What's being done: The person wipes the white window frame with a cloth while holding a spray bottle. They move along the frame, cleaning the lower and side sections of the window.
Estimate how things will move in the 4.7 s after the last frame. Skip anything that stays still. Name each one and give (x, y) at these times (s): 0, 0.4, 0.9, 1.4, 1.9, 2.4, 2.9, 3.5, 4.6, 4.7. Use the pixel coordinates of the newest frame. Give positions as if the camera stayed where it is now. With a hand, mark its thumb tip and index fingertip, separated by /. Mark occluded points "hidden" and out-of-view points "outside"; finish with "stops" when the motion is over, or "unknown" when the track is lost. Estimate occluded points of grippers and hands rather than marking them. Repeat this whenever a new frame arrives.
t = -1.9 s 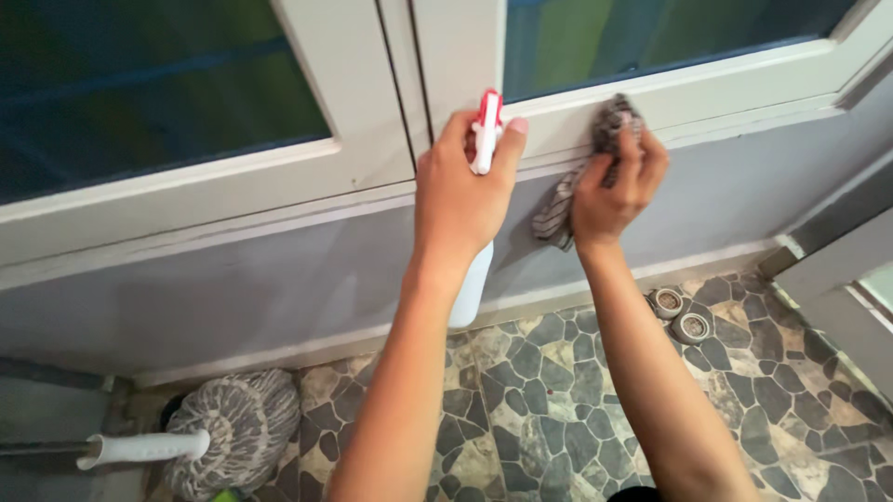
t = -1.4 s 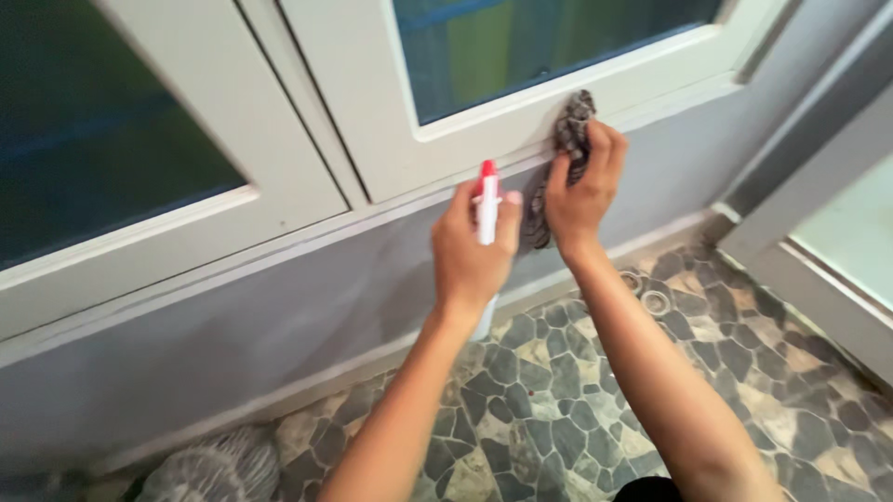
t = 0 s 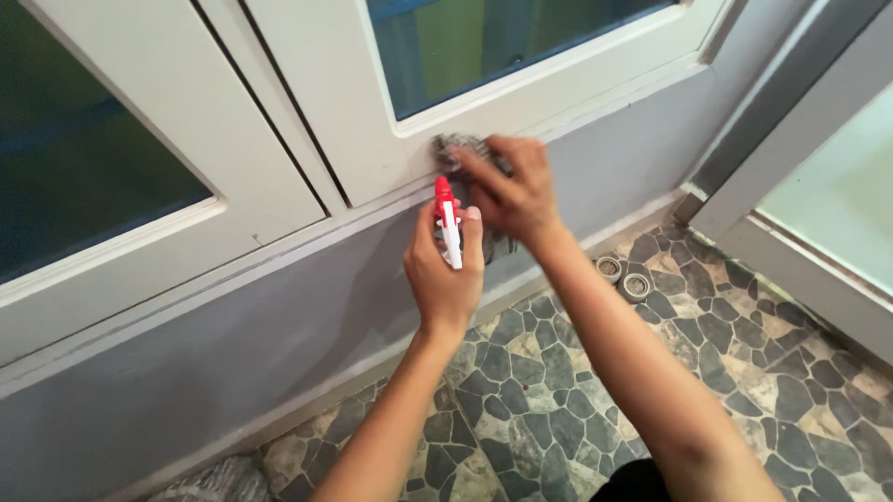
white spray bottle with red nozzle: (451, 234) (464, 235) (487, 236) (513, 231) (555, 164) (564, 174) (488, 200) (483, 224) (463, 222) (463, 224)
gray checkered cloth: (472, 158) (554, 151) (560, 152) (592, 147) (619, 135) (682, 134) (572, 138) (530, 157) (557, 171) (582, 161)
left hand: (474, 210)/(454, 199) (484, 215)/(468, 207) (508, 217)/(492, 206) (537, 216)/(522, 204) (585, 156)/(567, 149) (593, 167)/(574, 159) (518, 186)/(506, 178) (504, 204)/(483, 185) (478, 204)/(460, 189) (478, 205)/(461, 190)
right hand: (483, 176)/(471, 144) (529, 163)/(524, 136) (569, 163)/(555, 130) (587, 149)/(610, 106) (626, 131)/(661, 81) (688, 104)/(725, 59) (565, 149)/(577, 104) (538, 170)/(537, 128) (570, 154)/(569, 112) (594, 144)/(601, 99)

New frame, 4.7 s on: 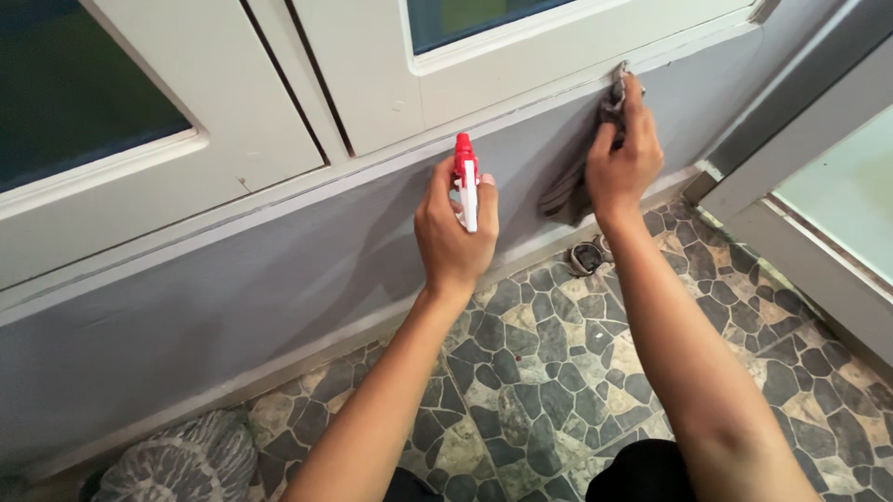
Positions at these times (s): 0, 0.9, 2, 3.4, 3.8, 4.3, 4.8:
white spray bottle with red nozzle: (469, 198) (474, 199) (492, 203) (548, 192) (497, 215) (463, 221) (457, 221)
gray checkered cloth: (597, 139) (510, 151) (557, 147) (686, 127) (606, 145) (525, 211) (499, 195)
left hand: (487, 178)/(469, 160) (492, 178)/(470, 156) (512, 186)/(498, 167) (578, 182)/(561, 169) (519, 196)/(503, 177) (480, 199)/(458, 179) (474, 199)/(453, 176)
right hand: (611, 122)/(626, 73) (494, 167)/(490, 121) (582, 110)/(617, 60) (698, 82)/(745, 26) (624, 96)/(660, 48) (530, 167)/(521, 99) (503, 195)/(504, 121)

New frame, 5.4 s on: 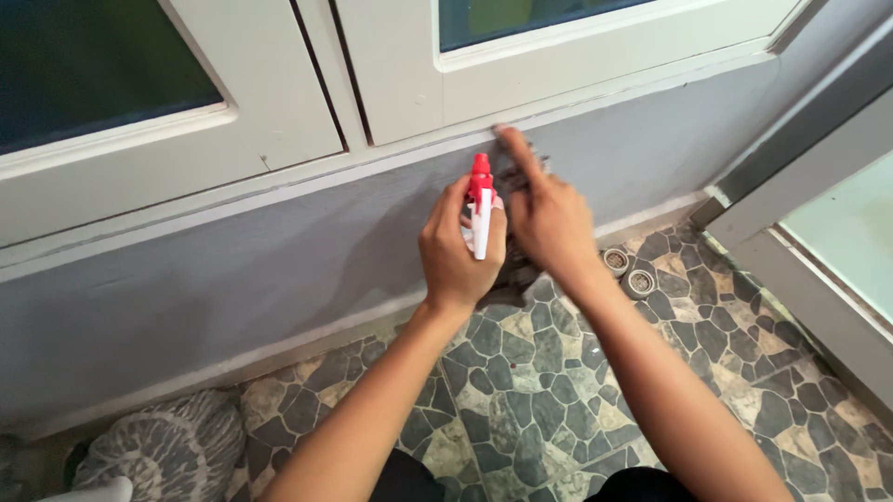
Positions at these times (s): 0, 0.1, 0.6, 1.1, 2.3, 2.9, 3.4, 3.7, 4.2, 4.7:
white spray bottle with red nozzle: (481, 222) (482, 223) (482, 224) (482, 224) (552, 139) (621, 142) (607, 153) (515, 183) (386, 197) (373, 207)
gray checkered cloth: (516, 209) (535, 222) (556, 186) (568, 106) (626, 92) (753, 67) (752, 61) (647, 86) (436, 125) (438, 126)
left hand: (496, 201)/(479, 174) (497, 202)/(480, 176) (499, 201)/(482, 177) (498, 200)/(480, 174) (585, 117)/(575, 95) (657, 130)/(638, 92) (631, 152)/(613, 89) (545, 176)/(525, 139) (419, 172)/(391, 162) (403, 177)/(377, 164)
right hand: (524, 192)/(522, 122) (552, 175)/(552, 105) (590, 160)/(600, 98) (513, 175)/(565, 113) (613, 109)/(646, 99) (778, 60)/(799, 38) (780, 65)/(796, 34) (655, 101)/(669, 74) (435, 160)/(438, 132) (416, 159)/(446, 138)

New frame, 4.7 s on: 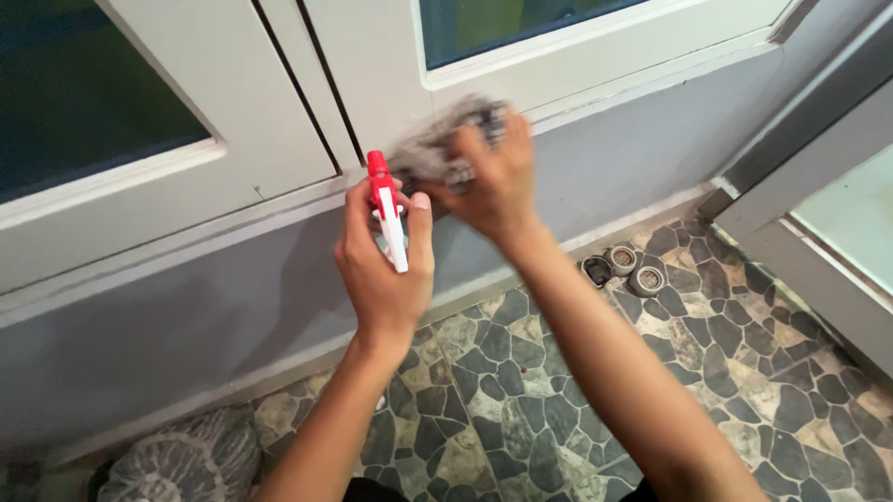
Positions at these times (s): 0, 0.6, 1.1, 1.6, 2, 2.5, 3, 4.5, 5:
white spray bottle with red nozzle: (391, 227) (405, 243) (406, 219) (561, 131) (555, 140) (540, 148) (534, 161) (578, 150) (605, 159)
gray checkered cloth: (449, 142) (639, 75) (459, 105) (670, 72) (699, 66) (647, 63) (649, 55) (693, 66) (691, 63)
left hand: (420, 197)/(393, 184) (429, 213)/(413, 198) (435, 182)/(413, 164) (590, 115)/(565, 82) (578, 122)/(573, 88) (561, 140)/(549, 122) (549, 155)/(534, 143) (611, 134)/(607, 108) (641, 145)/(636, 132)
right hand: (428, 175)/(459, 153) (620, 78)/(676, 53) (419, 162)/(422, 122) (631, 83)/(692, 41) (668, 76)/(743, 38) (617, 71)/(698, 37) (618, 60)/(693, 19) (664, 70)/(748, 35) (660, 70)/(757, 21)

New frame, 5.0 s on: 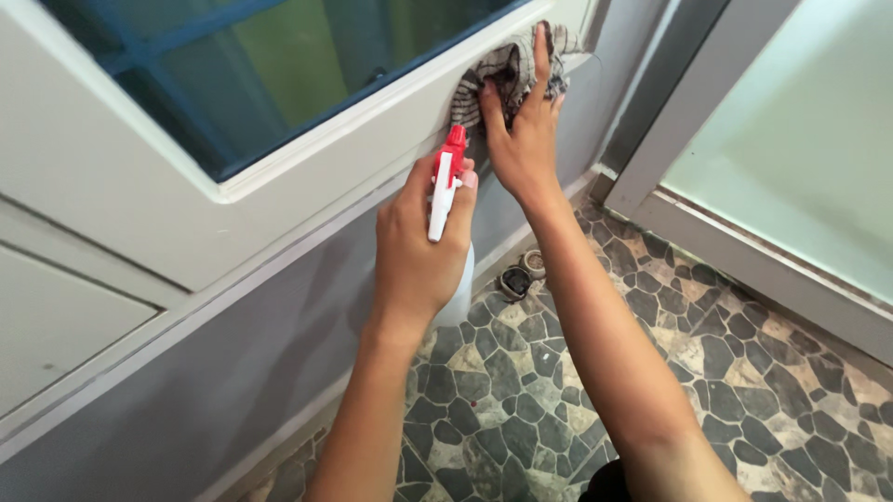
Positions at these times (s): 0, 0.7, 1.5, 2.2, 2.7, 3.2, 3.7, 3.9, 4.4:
white spray bottle with red nozzle: (444, 195) (451, 210) (405, 186) (327, 196) (183, 393) (199, 385) (137, 424) (148, 413) (152, 411)
gray checkered cloth: (508, 77) (524, 64) (516, 85) (369, 112) (223, 258) (296, 182) (184, 279) (214, 286) (152, 242)
left hand: (468, 176)/(464, 162) (477, 184)/(472, 172) (430, 164)/(426, 153) (352, 166)/(331, 179) (202, 349)/(188, 345) (208, 337)/(184, 330) (151, 362)/(128, 355) (157, 355)/(139, 349) (161, 354)/(137, 344)
right hand: (486, 88)/(546, 30) (512, 76)/(554, 17) (503, 84)/(533, 43) (343, 132)/(410, 94) (211, 269)/(259, 220) (288, 210)/(273, 163) (196, 328)/(145, 330) (211, 331)/(179, 312) (168, 299)/(111, 271)

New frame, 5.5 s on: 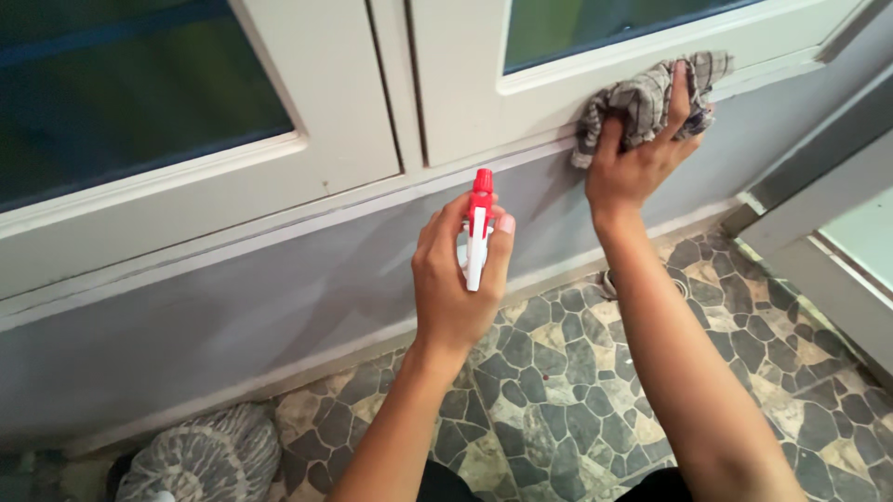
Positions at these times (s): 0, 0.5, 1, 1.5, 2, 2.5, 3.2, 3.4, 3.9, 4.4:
white spray bottle with red nozzle: (476, 247) (512, 248) (621, 176) (607, 131) (542, 105) (545, 111) (564, 97) (549, 97) (555, 96) (537, 116)
gray checkered cloth: (649, 102) (584, 128) (786, 66) (806, 65) (720, 83) (659, 55) (623, 43) (690, 58) (710, 37) (777, 11)
left hand: (505, 223)/(489, 201) (541, 228)/(526, 205) (660, 165)/(633, 141) (657, 109)/(629, 107) (595, 82)/(573, 101) (602, 81)/(581, 88) (622, 73)/(590, 65) (616, 70)/(581, 77) (626, 72)/(591, 80) (601, 93)/(563, 99)
right hand: (613, 117)/(677, 75) (550, 153)/(600, 103) (749, 80)/(834, 38) (774, 78)/(842, 43) (696, 94)/(759, 41) (608, 93)/(672, 30) (562, 102)/(603, 50) (657, 101)/(702, 47) (651, 55)/(757, 0) (705, 28)/outside

